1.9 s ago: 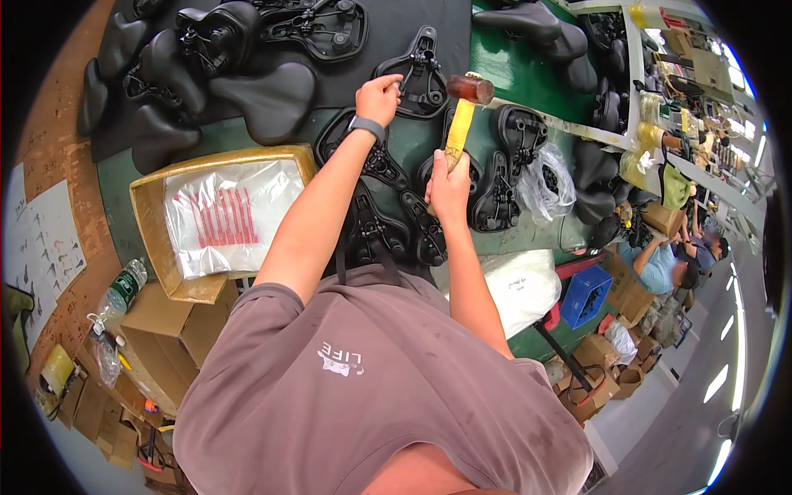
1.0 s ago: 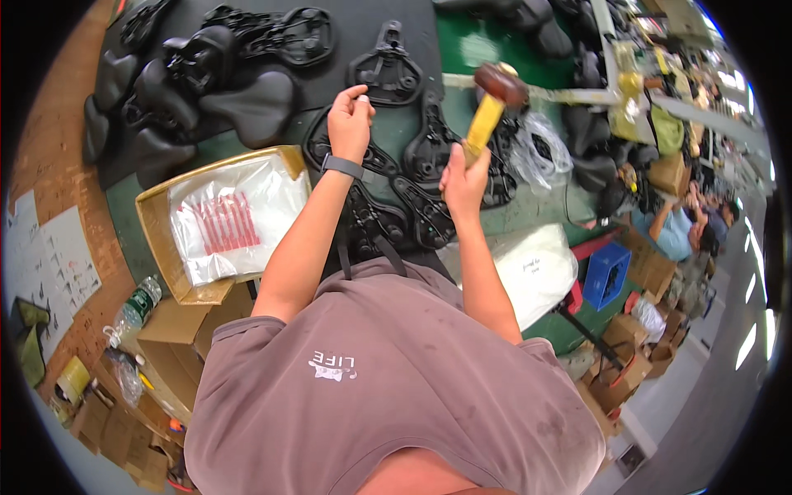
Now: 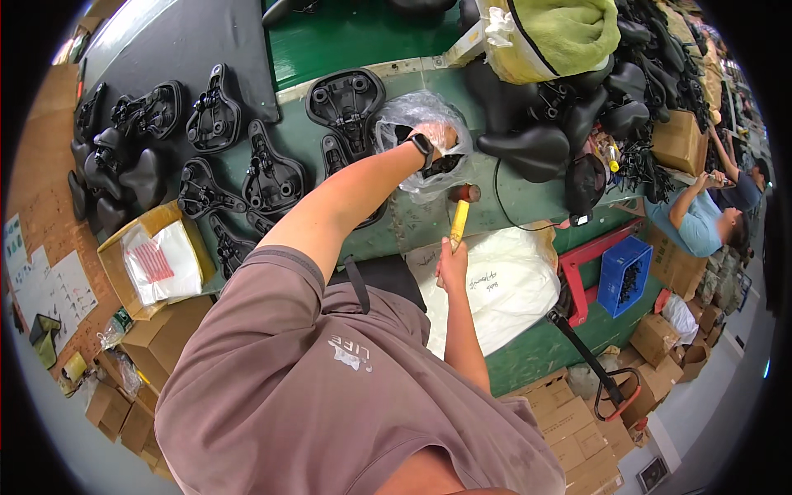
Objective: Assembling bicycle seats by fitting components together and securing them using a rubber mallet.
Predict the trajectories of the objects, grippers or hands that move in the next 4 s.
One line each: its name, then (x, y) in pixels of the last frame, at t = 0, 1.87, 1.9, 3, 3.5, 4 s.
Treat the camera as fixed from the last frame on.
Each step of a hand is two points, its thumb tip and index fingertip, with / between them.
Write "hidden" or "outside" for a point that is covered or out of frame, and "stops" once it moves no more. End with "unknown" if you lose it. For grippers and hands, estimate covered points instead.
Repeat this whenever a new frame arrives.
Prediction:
yellow-handled mallet: (460, 215) (230, 139) (230, 140) (224, 136) (262, 145) (293, 163)
left hand: (444, 138)/(442, 136) (226, 128)/(223, 118) (227, 128)/(224, 119) (185, 182)/(193, 176) (245, 262)/(249, 262) (218, 219)/(222, 209)
right hand: (445, 235)/(448, 244) (231, 178)/(244, 177) (231, 178)/(244, 176) (231, 171)/(248, 169) (264, 189)/(271, 178) (284, 207)/(298, 208)

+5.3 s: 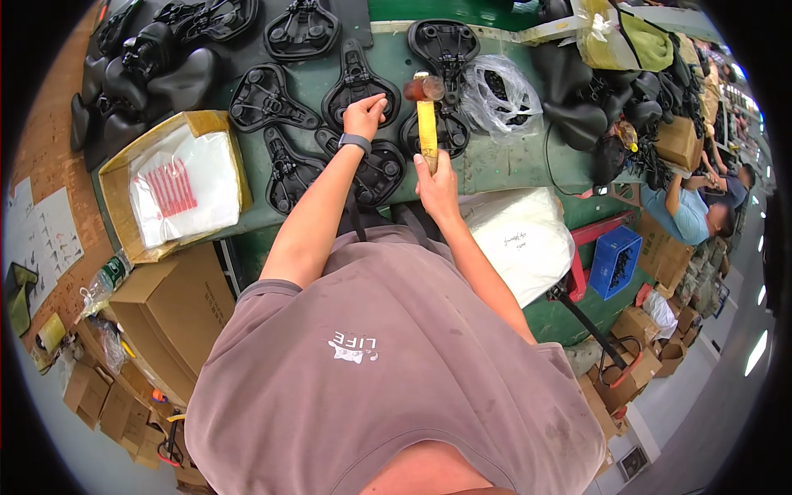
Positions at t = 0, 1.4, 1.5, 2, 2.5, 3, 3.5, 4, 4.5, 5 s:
yellow-handled mallet: (427, 120) (433, 132) (432, 134) (407, 128) (367, 138) (502, 100) (516, 56) (482, 51) (495, 53) (484, 57)
left hand: (384, 100)/(383, 96) (363, 135)/(362, 131) (360, 134)/(358, 134) (347, 113)/(345, 107) (311, 117)/(317, 116) (438, 52)/(435, 51) (464, 32)/(465, 27) (436, 23)/(437, 19) (426, 24)/(428, 34) (421, 28)/(426, 30)
right hand: (415, 158)/(425, 158) (422, 165)/(431, 172) (421, 166)/(429, 172) (400, 165)/(410, 169) (380, 163)/(396, 157) (482, 129)/(484, 138) (507, 78)/(508, 88) (487, 72)/(497, 75) (485, 79)/(488, 88) (474, 81)/(479, 90)

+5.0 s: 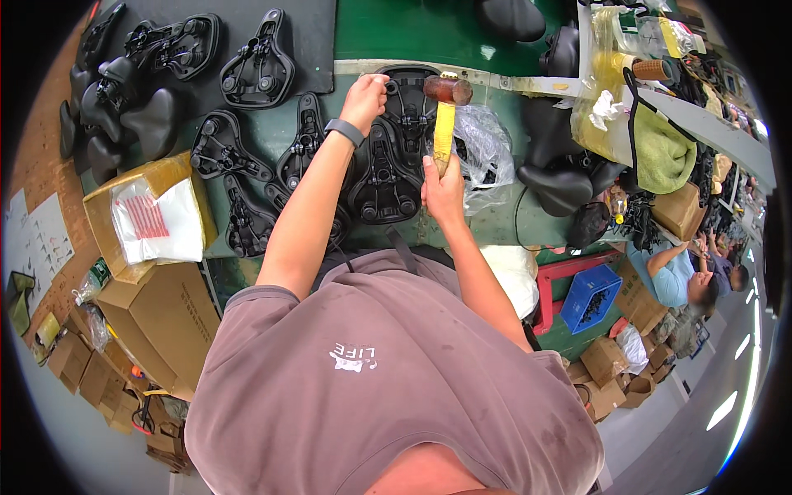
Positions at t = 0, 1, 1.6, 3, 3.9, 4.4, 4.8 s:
yellow-handled mallet: (444, 124) (424, 116) (421, 121) (101, 152) (350, 131) (190, 70) (381, 61)
black bicycle saddle: (384, 183) (384, 183) (384, 183) (384, 183) (293, 161) (66, 171) (66, 171)
black bicycle saddle: (332, 220) (332, 220) (332, 220) (332, 220) (221, 229) hidden hidden
left hand: (381, 78)/(389, 78) (389, 82)/(391, 74) (280, 179)/(287, 166) (135, 229)/(139, 218) (226, 221)/(222, 236) (135, 167)/(136, 149) (283, 68)/(280, 75)
right hand: (424, 157)/(433, 162) (414, 154)/(425, 154) (401, 163)/(415, 163) (125, 210)/(130, 168) (311, 178)/(326, 163) (191, 135)/(203, 102) (373, 98)/(396, 95)

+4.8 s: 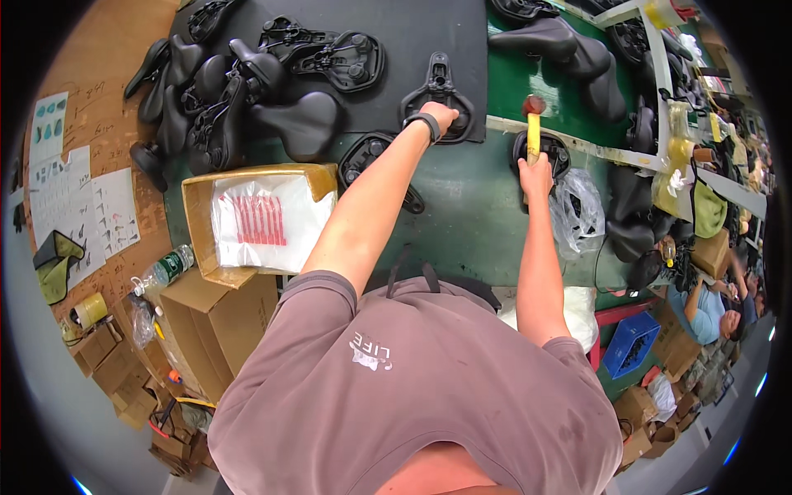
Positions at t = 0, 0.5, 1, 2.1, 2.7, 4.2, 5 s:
yellow-handled mallet: (533, 130) (346, 16) (540, 232) (627, 264) (637, 320) (558, 296) (555, 298)
black bicycle saddle: (437, 104) (155, 91) hidden hidden hidden hidden hidden
black bicycle saddle: (540, 156) (296, 30) (227, 47) hidden hidden hidden hidden
black bicycle saddle: hidden hidden hidden (618, 195) (601, 232) (426, 226) (426, 226)
black bicycle saddle: (627, 233) (627, 233) (627, 233) (633, 241) (636, 294) (505, 248) (503, 245)
left hand: (462, 113)/(456, 118) (163, 117)/(173, 132) (381, 146)/(379, 155) (627, 225)/(605, 209) (609, 254)/(598, 261) (515, 240)/(516, 234) (523, 234)/(526, 218)
right hand: (525, 159)/(539, 160) (338, 64)/(351, 45) (511, 248)/(518, 240) (622, 231)/(614, 244) (622, 316)/(621, 316) (530, 305)/(533, 302) (527, 310)/(530, 306)

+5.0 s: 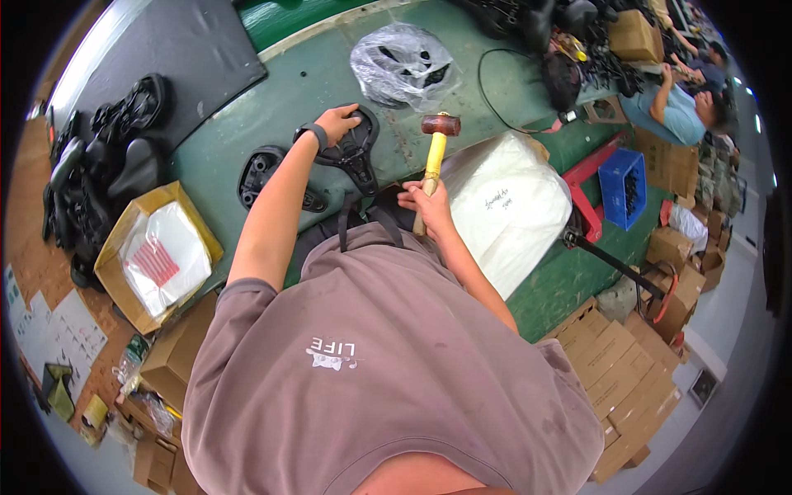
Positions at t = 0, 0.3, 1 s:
yellow-handled mallet: (436, 152) (401, 135) (411, 125)
right hand: (410, 185)/(415, 180) (399, 170)/(407, 168) (398, 164)/(407, 155)

